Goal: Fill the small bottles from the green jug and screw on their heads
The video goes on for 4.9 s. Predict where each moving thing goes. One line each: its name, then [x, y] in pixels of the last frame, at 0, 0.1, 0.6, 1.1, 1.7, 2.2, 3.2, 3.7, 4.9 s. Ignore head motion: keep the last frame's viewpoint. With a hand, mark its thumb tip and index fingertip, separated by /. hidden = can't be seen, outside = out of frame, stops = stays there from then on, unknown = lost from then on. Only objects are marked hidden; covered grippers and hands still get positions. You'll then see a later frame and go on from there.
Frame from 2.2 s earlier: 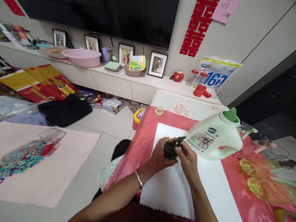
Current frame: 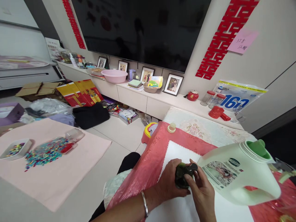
small dark green bottle: [182, 176] [182, 176] [182, 177] [182, 176] [181, 175] [181, 174] [179, 175] [179, 175] outside
dark green pump head: [191, 168] [191, 168] [191, 167] [192, 166] [192, 166] [191, 168] [189, 169] [188, 170] outside
left hand: [190, 195]/[185, 168] [190, 194]/[185, 167] [190, 196]/[183, 165] [190, 196]/[184, 165] [190, 192]/[184, 165] [187, 188]/[181, 162] [185, 183]/[181, 161] [187, 185]/[180, 160] [184, 183]/[185, 169]
right hand: [187, 175]/[190, 163] [187, 175]/[189, 163] [187, 174]/[191, 162] [188, 175]/[191, 162] [187, 173]/[185, 164] [185, 173]/[185, 165] [181, 173]/[185, 167] [181, 172]/[187, 169] outside

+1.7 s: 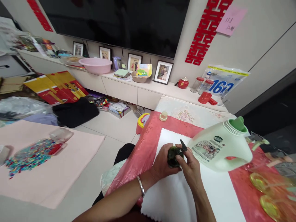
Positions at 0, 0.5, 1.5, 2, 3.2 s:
small dark green bottle: [173, 157] [173, 156] [171, 157] [172, 158] outside
dark green pump head: [182, 148] [182, 150] [180, 151] [180, 152] outside
left hand: [181, 169]/[176, 148] [179, 167]/[173, 146] [177, 163]/[173, 145] stops
right hand: [178, 154]/[177, 147] [177, 154]/[176, 148] [173, 155]/[177, 150] [173, 155]/[178, 151] outside

